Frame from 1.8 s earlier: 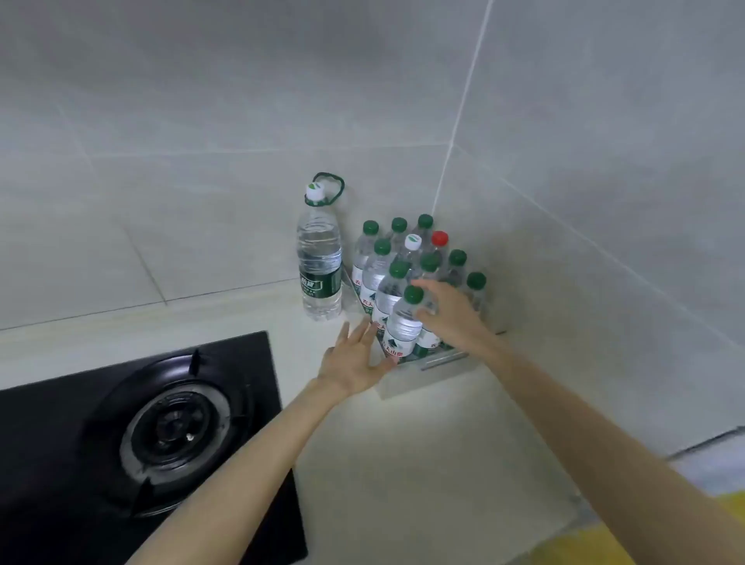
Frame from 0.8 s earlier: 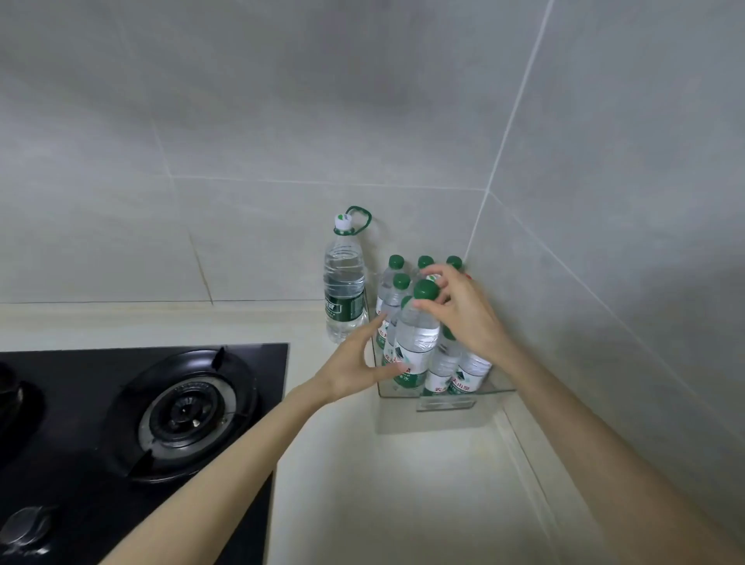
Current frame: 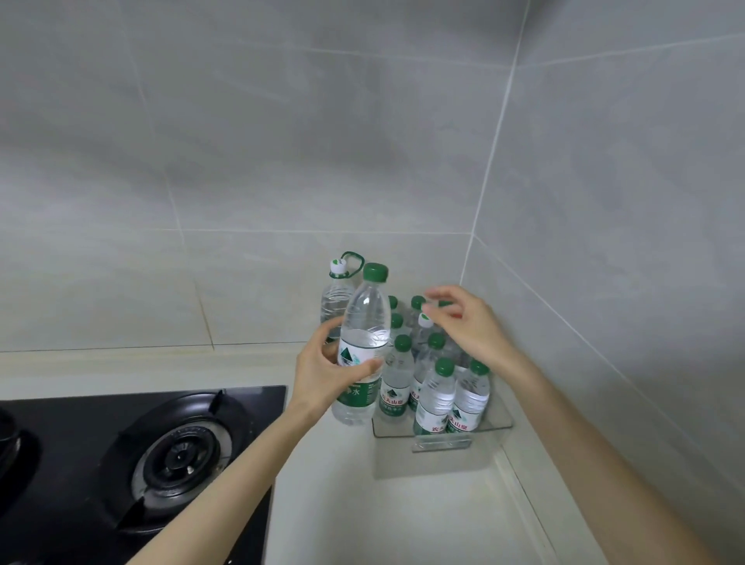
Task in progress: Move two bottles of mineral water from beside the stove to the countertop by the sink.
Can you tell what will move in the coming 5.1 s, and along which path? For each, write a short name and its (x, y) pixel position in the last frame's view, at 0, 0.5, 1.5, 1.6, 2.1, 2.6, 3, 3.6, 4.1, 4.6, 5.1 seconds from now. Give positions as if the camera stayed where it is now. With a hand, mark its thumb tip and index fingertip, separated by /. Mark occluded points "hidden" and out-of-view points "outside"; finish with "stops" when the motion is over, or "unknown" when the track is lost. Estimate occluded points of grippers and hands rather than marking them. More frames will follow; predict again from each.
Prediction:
small green-capped water bottle: (363, 345) (338, 362) (236, 441) (232, 454) (229, 472) (216, 498) (198, 520) outside hidden hidden hidden
small green-capped water bottle: (435, 400) (434, 401) (304, 457) (302, 470) (302, 480) (309, 471) (304, 466) (196, 502) outside hidden hidden
left hand: (381, 365)/(350, 318) (353, 383)/(326, 337) (257, 460)/(221, 418) (253, 474)/(217, 430) (251, 494)/(213, 449) (238, 519)/(201, 478) (222, 537)/(182, 499) outside unknown
right hand: (423, 307)/(423, 290) (433, 382)/(436, 363) (298, 426)/(293, 390) (294, 443)/(288, 409) (300, 457)/(295, 419) (298, 514)/(318, 465) (288, 500)/(312, 464) (181, 558)/(207, 478) outside unknown

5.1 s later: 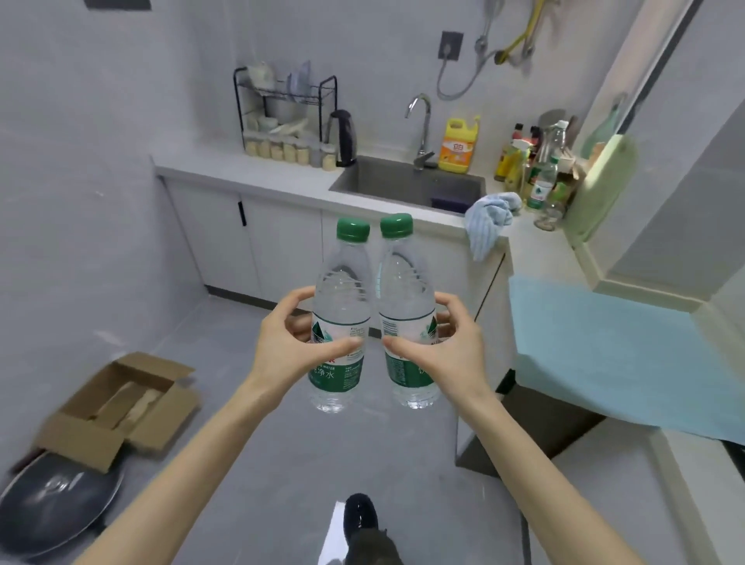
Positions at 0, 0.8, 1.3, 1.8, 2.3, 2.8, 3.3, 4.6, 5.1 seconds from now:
small green-capped water bottle: (341, 316) (212, 149) (152, 113) (160, 102) (171, 97) (176, 109) (185, 114) (179, 102) (177, 99)
small green-capped water bottle: (406, 312) (254, 156) (187, 116) (188, 107) (194, 103) (196, 114) (205, 122) (206, 107) (201, 98)
left hand: (361, 347)/(331, 293) (230, 178)/(199, 151) (169, 138)/(146, 121) (173, 122)/(156, 109) (181, 114)/(169, 103) (185, 122)/(177, 117) (195, 127)/(187, 118) (187, 108)/(188, 103) (187, 106)/(187, 101)
right hand: (385, 343)/(418, 300) (246, 177)/(258, 153) (181, 133)/(193, 115) (183, 119)/(193, 107) (189, 112)/(198, 102) (191, 121)/(200, 112) (199, 127)/(208, 119) (210, 101)/(208, 97) (205, 93)/(203, 91)

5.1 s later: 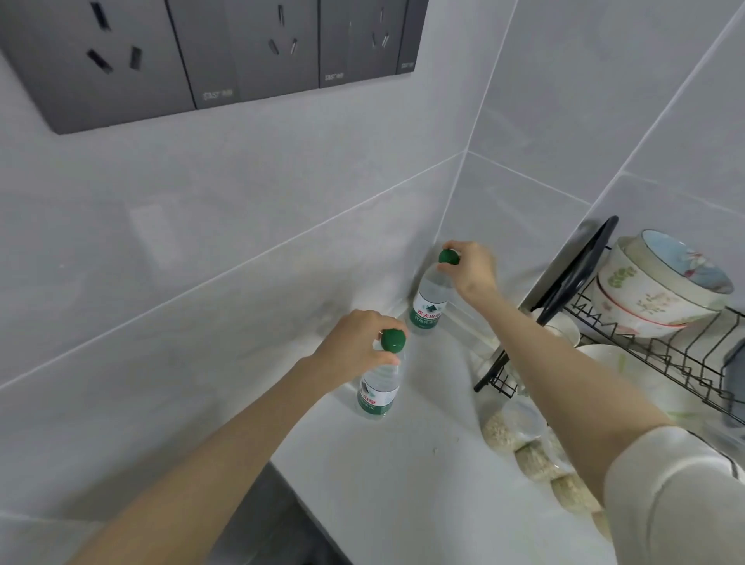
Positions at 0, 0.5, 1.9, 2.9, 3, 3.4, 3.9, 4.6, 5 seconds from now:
small green-capped water bottle: (381, 376) (383, 376) (475, 310) (473, 314) (473, 314) (473, 314) (473, 314) hidden hidden
left hand: (397, 362)/(404, 347) (397, 360)/(404, 341) (483, 296)/(486, 279) (476, 259)/(489, 235) (467, 259)/(481, 233) (449, 306)/(471, 276) (537, 510)/(579, 460) unknown
right hand: (446, 269)/(442, 263) (447, 267)/(448, 260) (556, 276)/(560, 249) (544, 296)/(563, 241) (540, 301)/(562, 244) (548, 356)/(567, 295) outside/(721, 556) unknown

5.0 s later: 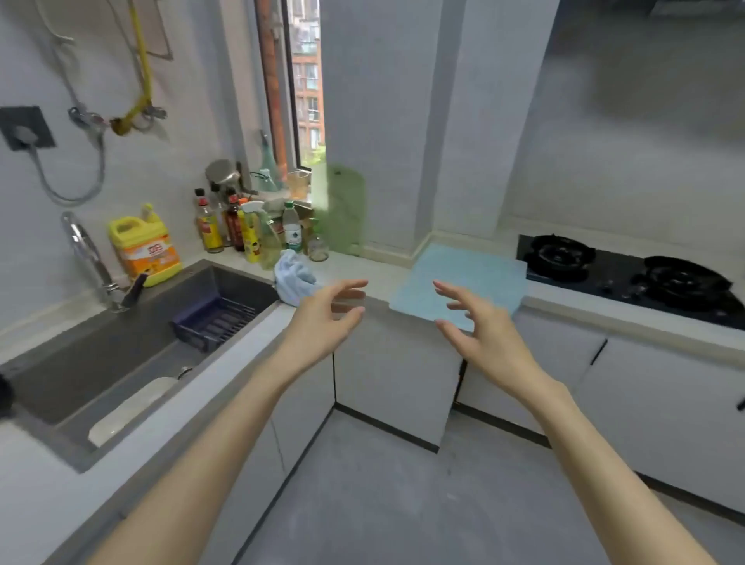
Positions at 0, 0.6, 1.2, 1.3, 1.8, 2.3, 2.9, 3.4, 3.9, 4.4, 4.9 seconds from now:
left hand: (362, 306)/(369, 279) (603, 285)/(618, 268) (743, 250)/outside outside outside outside outside outside outside outside outside
right hand: (438, 322)/(435, 281) (679, 313)/(685, 284) outside outside outside outside outside outside outside outside outside

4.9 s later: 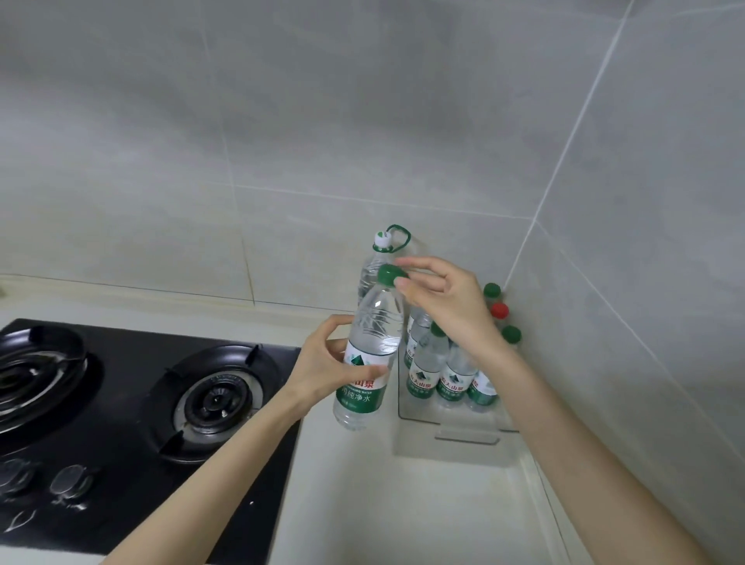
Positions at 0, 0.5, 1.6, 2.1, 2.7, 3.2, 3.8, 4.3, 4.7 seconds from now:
small green-capped water bottle: (371, 347) (333, 343) (241, 354) outside hidden hidden hidden hidden hidden
small green-capped water bottle: (427, 362) (427, 362) (369, 330) (114, 475) hidden hidden hidden hidden hidden
left hand: (382, 375)/(364, 327) (348, 361)/(325, 324) (271, 384)/(219, 337) outside unknown
right hand: (395, 285)/(395, 259) (422, 345)/(432, 320) (364, 286)/(370, 251) (22, 448)/(1, 385) unknown

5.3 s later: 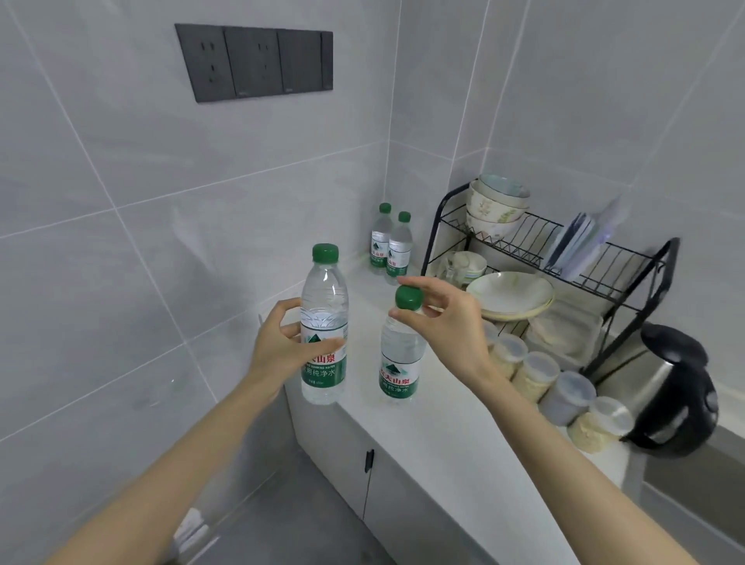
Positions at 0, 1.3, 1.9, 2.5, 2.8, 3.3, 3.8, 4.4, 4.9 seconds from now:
small green-capped water bottle: (324, 325) (345, 264) (336, 253) (336, 257) (336, 254) (338, 253) (340, 255) (360, 234) (366, 235)
small green-capped water bottle: (402, 345) (370, 269) (371, 270) (390, 260) (407, 250) stops
left hand: (341, 344)/(312, 305) (350, 280)/(341, 253) (345, 248)/(340, 220) (348, 246)/(356, 230) (349, 246)/(355, 230) (349, 245)/(355, 231) (348, 249)/(352, 236) (366, 224)/(367, 217) (373, 223)/(372, 214)
right hand: (391, 312)/(396, 279) (367, 250)/(371, 235) (375, 253)/(374, 237) (393, 237)/(395, 227) (415, 228)/(410, 218) (422, 236)/(420, 219) (421, 249)/(420, 221) (421, 240)/(423, 214) (423, 246)/(420, 214)

